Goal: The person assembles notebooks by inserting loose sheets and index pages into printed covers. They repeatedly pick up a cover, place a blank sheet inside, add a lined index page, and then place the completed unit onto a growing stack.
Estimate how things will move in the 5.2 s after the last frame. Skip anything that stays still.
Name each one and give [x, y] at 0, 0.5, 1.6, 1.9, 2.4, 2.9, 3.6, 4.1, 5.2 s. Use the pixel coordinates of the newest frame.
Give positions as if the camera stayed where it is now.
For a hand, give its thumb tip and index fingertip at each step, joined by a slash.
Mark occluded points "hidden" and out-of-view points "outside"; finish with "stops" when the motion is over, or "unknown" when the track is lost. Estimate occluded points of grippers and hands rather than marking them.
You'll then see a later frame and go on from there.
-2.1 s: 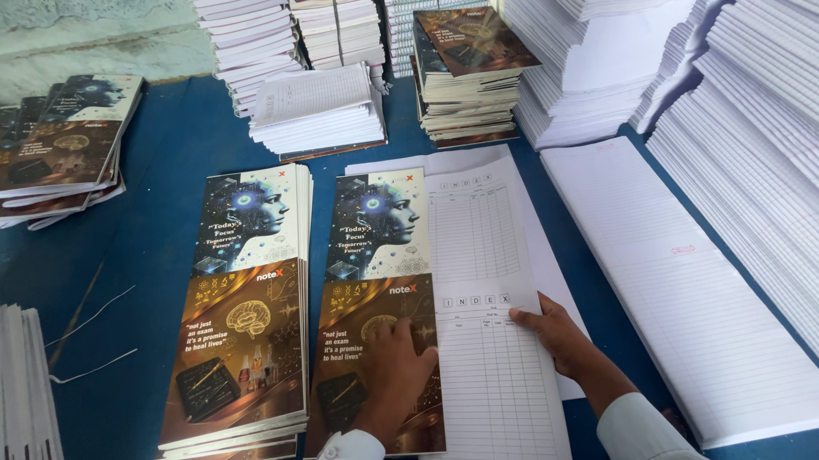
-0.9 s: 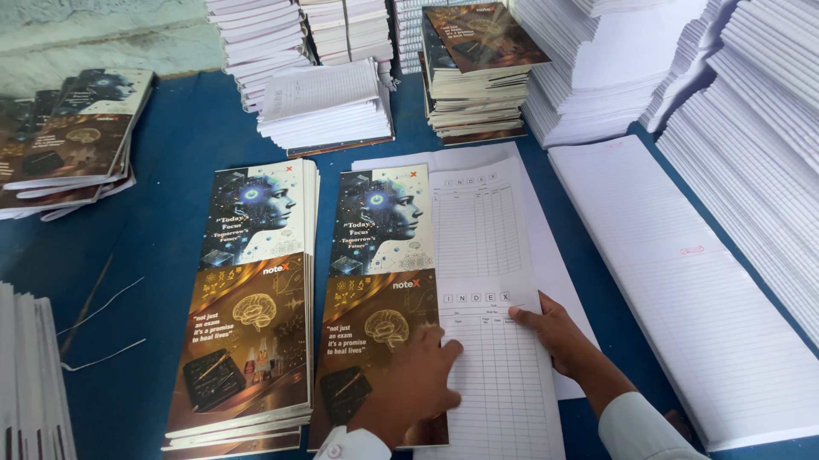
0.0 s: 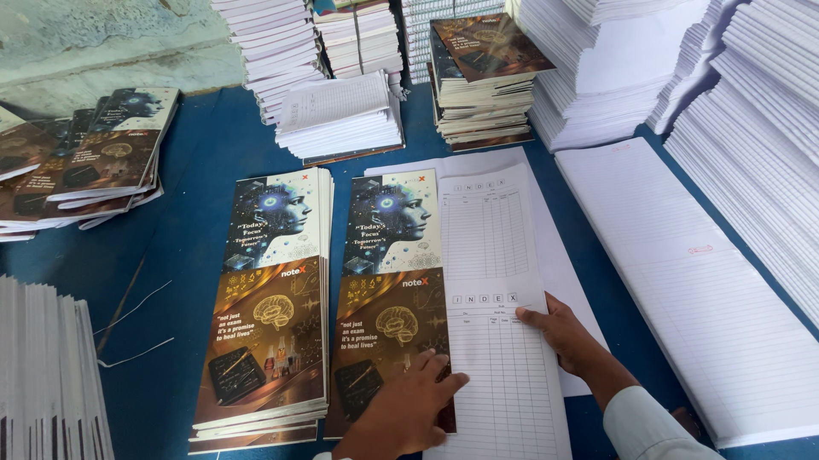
printed noteX notebook cover: [390, 281] [391, 282] [385, 269] [392, 261] [439, 249] [502, 285] [466, 291] [473, 274] [469, 269]
folded page bundle with index front: [496, 302] [498, 303] [521, 293] [578, 253] [586, 254] [566, 322] [533, 251] [446, 69] [460, 65]
left hand: [439, 443]/[462, 381] [439, 450]/[465, 390] [416, 340]/[418, 326] [423, 332]/[425, 318] [447, 345]/[452, 331] [514, 412]/[519, 399] [399, 295]/[416, 299] [389, 280]/[416, 283] [384, 279]/[410, 283]
right hand: [515, 311]/[523, 302] [516, 311]/[524, 303] [551, 289]/[556, 274] [614, 259]/[621, 247] [621, 260]/[627, 245] [557, 286]/[550, 272] [522, 301]/[514, 271] [529, 301]/[517, 271] [528, 307]/[515, 279]

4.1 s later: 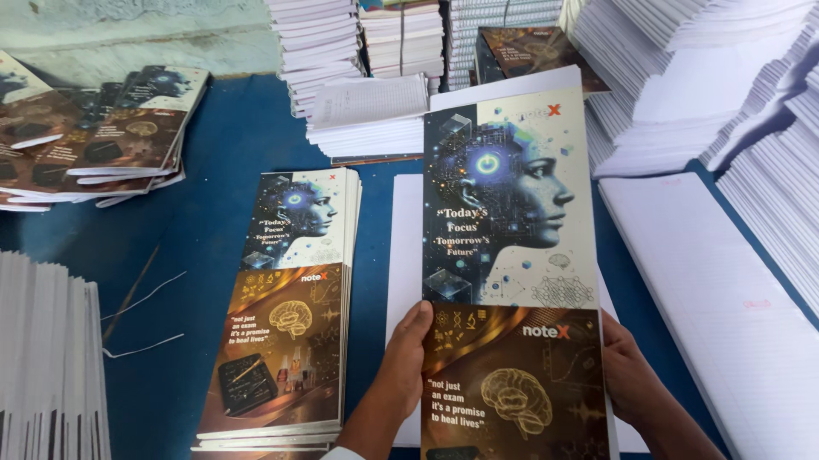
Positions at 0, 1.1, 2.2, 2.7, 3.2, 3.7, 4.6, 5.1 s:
printed noteX notebook cover: [512, 304] [509, 298] [515, 297] [505, 297] [529, 316] [574, 290] [119, 321] outside
folded page bundle with index front: [509, 84] [526, 82] hidden hidden hidden hidden hidden hidden
left hand: [425, 301]/[450, 306] [419, 299]/[443, 305] [440, 303]/[453, 310] [455, 319]/[452, 309] [474, 332]/[473, 317] [499, 387]/[493, 342] outside/[4, 394] outside
right hand: [570, 340]/[558, 305] [569, 347]/[555, 313] [575, 349]/[561, 340] [591, 316]/[570, 307] [574, 312]/[579, 296] [626, 285]/[630, 259] [236, 231]/[244, 188] outside

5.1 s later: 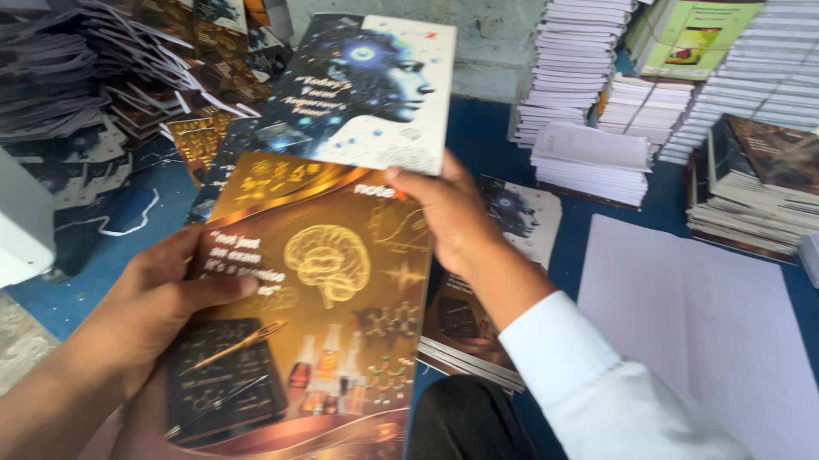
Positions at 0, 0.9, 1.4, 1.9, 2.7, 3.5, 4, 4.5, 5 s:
printed noteX notebook cover: [326, 211] [236, 246] [245, 251] [282, 235] [282, 235] hidden hidden hidden hidden
large white index sheet: [691, 326] [691, 326] [691, 326] [691, 326] [691, 326] [691, 326] [691, 326] [701, 348] [704, 351]
left hand: [253, 282]/[257, 241] [175, 318]/[166, 299] [180, 340]/[148, 320] [210, 294]/[170, 261] [656, 269]/[630, 233] [617, 342]/[588, 329] [594, 359]/[569, 351] [610, 359]/[602, 364] [625, 367]/[611, 364]
right hand: [391, 174]/[396, 147] [291, 247]/[299, 223] [299, 259]/[331, 243] [387, 229]/[415, 200] [712, 328]/[729, 301] [686, 421]/[701, 395] [670, 435]/[685, 404] [667, 432]/[683, 407] [655, 446]/[658, 413]

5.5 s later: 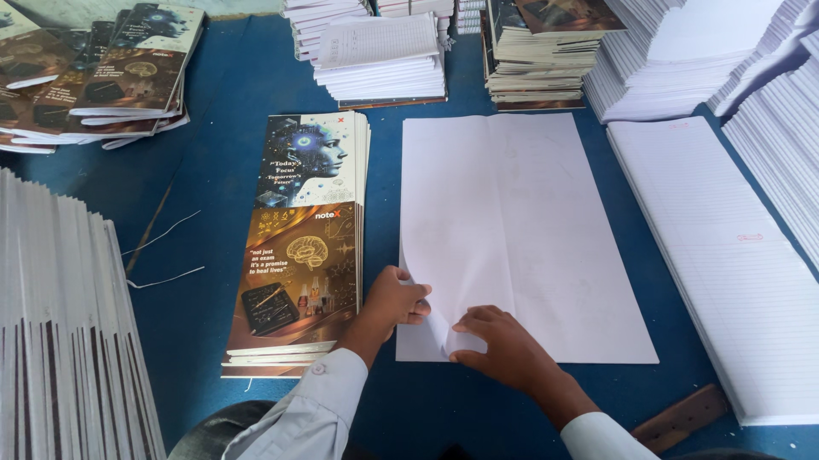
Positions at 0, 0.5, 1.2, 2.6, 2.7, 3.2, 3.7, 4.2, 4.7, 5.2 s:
large white index sheet: [508, 226] [510, 225] [510, 228] [510, 228] [512, 227] [510, 228] [511, 228] [515, 233] [517, 246] [518, 246]
folded bundle of lined pages: [719, 253] [719, 253] [719, 253] [719, 253] [719, 253] [719, 253] [719, 253] [719, 253] [740, 247] [744, 239]
left hand: [428, 286]/[408, 276] [429, 290]/[407, 279] [416, 272]/[389, 269] [409, 287]/[406, 296] [415, 285]/[415, 295] [421, 263]/[420, 280] [435, 287]/[428, 277] [435, 293]/[431, 283] [421, 312]/[413, 308] [418, 298]/[412, 311]
right hand: [454, 361]/[459, 331] [446, 358]/[453, 334] [456, 342]/[457, 343] [446, 367]/[449, 337] [441, 369]/[450, 336] [455, 331]/[476, 348] [465, 326]/[469, 323] [595, 266]/[601, 257] [679, 295]/[703, 278] [699, 284]/[716, 277]

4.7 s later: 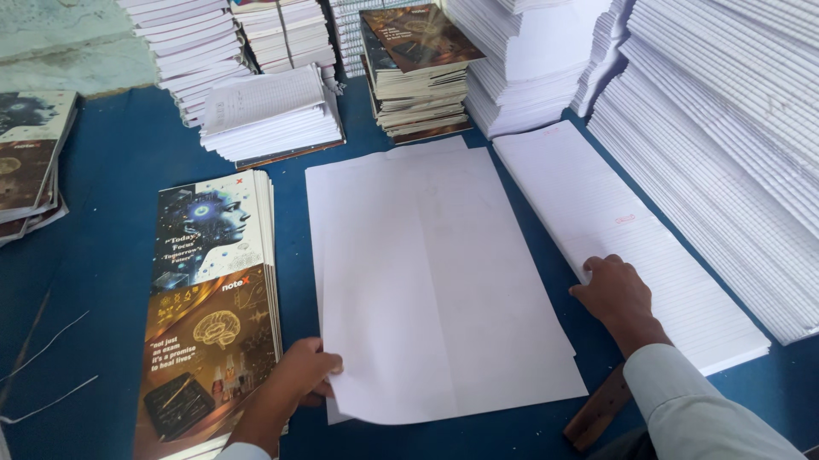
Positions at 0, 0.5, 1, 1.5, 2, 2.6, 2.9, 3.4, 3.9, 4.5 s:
large white index sheet: [429, 275] [431, 273] [430, 273] [431, 276] [418, 277] [419, 275] [411, 280] [398, 280] [389, 268] [387, 286]
folded bundle of lined pages: [608, 239] [609, 232] [592, 246] [591, 257] [579, 259] [523, 236] [482, 260] [468, 267] [458, 271] [451, 276]
left hand: [340, 365]/[335, 361] [338, 350]/[336, 364] [337, 353]/[336, 361] [341, 346]/[335, 349] [339, 335]/[331, 335] [325, 317]/[326, 303] [326, 314]/[319, 295] [346, 313]/[341, 287] [402, 317]/[407, 299] [328, 324]/[291, 319]
right hand: [574, 291]/[590, 271] [587, 278]/[600, 268] [552, 279]/[568, 280] [591, 272]/[656, 273] [613, 264]/[631, 267] [554, 233]/[558, 224] [508, 253]/[515, 246] [493, 265]/[500, 255] [473, 279]/[478, 268] [479, 287]/[488, 280]

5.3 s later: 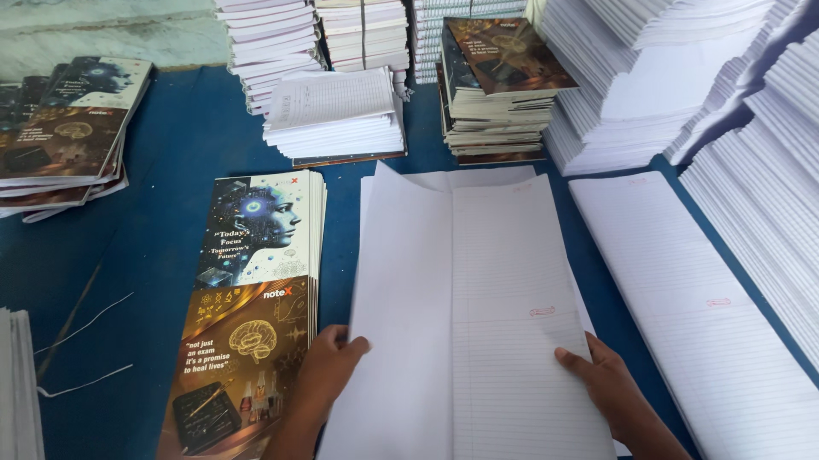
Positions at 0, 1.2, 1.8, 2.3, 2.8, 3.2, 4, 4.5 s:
large white index sheet: [445, 319] [445, 322] [450, 319] [444, 322] [444, 325] [444, 324] [448, 305] [482, 323]
folded bundle of lined pages: [520, 322] [518, 325] [524, 319] [517, 322] [518, 324] [518, 324] [518, 326] [533, 310]
left hand: [366, 343]/[355, 343] [367, 323]/[361, 335] [353, 316]/[349, 334] [354, 316]/[350, 333] [356, 316]/[351, 336] [357, 315]/[354, 335] [441, 302]/[455, 330] [449, 380]/[453, 354]
right hand: [557, 349]/[566, 344] [558, 338]/[567, 333] [566, 335]/[574, 334] [556, 341]/[564, 338] [557, 341]/[565, 338] [556, 343]/[563, 339] [549, 344]/[554, 341] [547, 344]/[549, 343]

